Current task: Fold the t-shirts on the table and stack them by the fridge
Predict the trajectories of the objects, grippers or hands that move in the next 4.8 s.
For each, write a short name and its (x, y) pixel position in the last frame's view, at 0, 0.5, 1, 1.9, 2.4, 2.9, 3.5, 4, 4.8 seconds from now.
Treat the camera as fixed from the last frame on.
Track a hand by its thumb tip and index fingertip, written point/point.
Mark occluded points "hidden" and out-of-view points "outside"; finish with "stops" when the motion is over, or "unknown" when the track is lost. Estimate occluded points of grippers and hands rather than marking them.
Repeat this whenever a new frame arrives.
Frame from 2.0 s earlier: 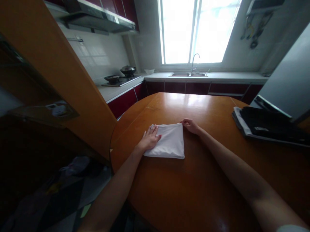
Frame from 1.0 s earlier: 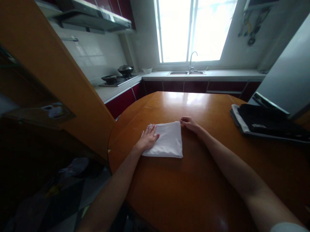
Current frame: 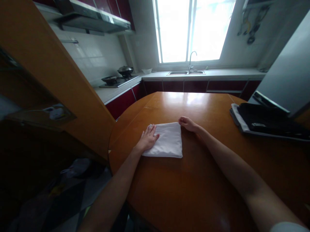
small white garment: (164, 140) (164, 141) (164, 141) (163, 140) (163, 139) (163, 135) (220, 114) outside (272, 112)
left hand: (158, 134)/(156, 126) (156, 132)/(154, 125) (156, 133)/(155, 126) (153, 128)/(149, 129) (152, 128)/(151, 126) (151, 120)/(145, 117) (194, 102)/(192, 94) (268, 100)/(266, 93) (247, 101)/(246, 100)
right hand: (178, 123)/(180, 123) (173, 127)/(168, 123) (178, 124)/(177, 117) (176, 126)/(179, 128) (177, 126)/(176, 123) (178, 120)/(180, 117) (245, 105)/(251, 94) outside (281, 102)/(283, 97)

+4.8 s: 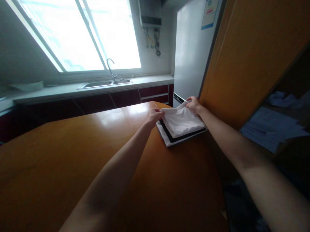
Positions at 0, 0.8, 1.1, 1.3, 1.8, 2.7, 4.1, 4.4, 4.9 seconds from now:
left hand: (165, 112)/(164, 112) (178, 121)/(175, 112) (169, 118)/(166, 110) (145, 129)/(142, 121) (97, 192)/(101, 174) (99, 210)/(103, 186) (99, 211)/(103, 187) (98, 211)/(103, 187) (97, 209)/(102, 186)
right hand: (187, 105)/(186, 100) (177, 112)/(178, 107) (179, 114)/(181, 109) (165, 114)/(165, 107) (109, 183)/(112, 167) (102, 198)/(106, 178) unknown

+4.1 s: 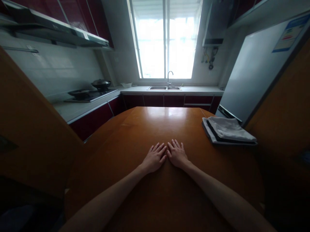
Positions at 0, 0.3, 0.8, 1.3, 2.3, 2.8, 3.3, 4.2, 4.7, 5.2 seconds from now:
small white garment: (230, 129) (230, 129) (230, 129) (217, 133) (179, 145) (148, 130) (129, 120) (133, 122) stops
black printed t-shirt: (223, 139) (223, 139) (223, 139) (223, 139) (223, 139) (223, 139) (225, 129) (188, 165) hidden hidden
left hand: (167, 156)/(167, 146) (166, 155)/(167, 146) (165, 154)/(166, 146) (165, 154)/(166, 146) (158, 137)/(160, 135) unknown

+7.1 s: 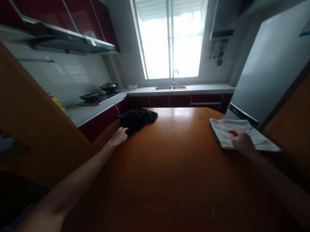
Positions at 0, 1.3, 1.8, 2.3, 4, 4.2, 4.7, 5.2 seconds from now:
plain black garment: (135, 119) (120, 121) (120, 121) (120, 121) (120, 121) (120, 121) hidden hidden
white t-shirt: (240, 135) (170, 117) (135, 107) (137, 116) (135, 112) stops
dark gray shorts: (216, 135) (216, 135) (216, 135) (216, 135) (153, 92) (134, 98) (130, 112) (123, 117)
left hand: (128, 135)/(129, 131) (164, 90)/(165, 96) (138, 119)/(136, 118) (136, 127)/(132, 122) (133, 76)/(136, 74) (130, 102)/(130, 98) (140, 120)/(136, 113) (139, 120)/(133, 116)
right hand: (229, 135)/(226, 132) (199, 154)/(199, 159) (195, 164)/(195, 167) (193, 162)/(194, 167) (204, 140)/(202, 145) (199, 144)/(198, 147) (194, 150)/(193, 153) (192, 153)/(192, 157)

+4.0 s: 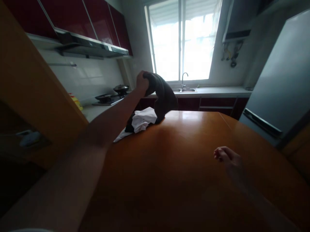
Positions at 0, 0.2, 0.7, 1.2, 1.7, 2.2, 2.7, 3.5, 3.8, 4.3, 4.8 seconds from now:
dark gray shorts: (163, 94) (145, 100) (140, 113) (133, 118) (134, 119) (131, 121) (131, 121) (131, 121) (132, 120) (134, 119) (139, 127)
left hand: (145, 79)/(148, 77) (141, 104)/(141, 99) (149, 121)/(146, 115) (148, 122)/(143, 117) (147, 129)/(144, 122) (174, 146)/(173, 138) (176, 149)/(176, 142) (142, 135)/(140, 130) (140, 129)/(140, 125) (152, 121)/(154, 119) (165, 134)/(165, 132)
right hand: (219, 149)/(216, 154) (212, 153)/(210, 156) (206, 159)/(205, 161) (203, 162)/(203, 166) (201, 162)/(199, 160) (185, 147)/(185, 141) stops

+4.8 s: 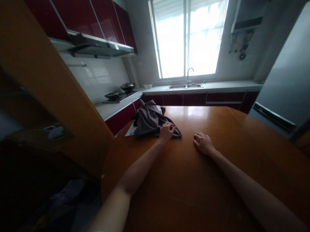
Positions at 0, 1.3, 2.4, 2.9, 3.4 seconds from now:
white t-shirt: (158, 109) (158, 109) (158, 109) (158, 109) (151, 110)
dark gray shorts: (151, 121) (165, 127) (202, 136) (205, 134) (205, 134)
left hand: (174, 127)/(174, 126) (159, 134)/(165, 123) (182, 138)/(186, 133) (161, 124)/(164, 121) (161, 116)/(160, 113)
right hand: (194, 140)/(194, 137) (187, 145)/(178, 140) (245, 123)/(245, 122) (215, 143)/(216, 135) (216, 148)/(216, 138)

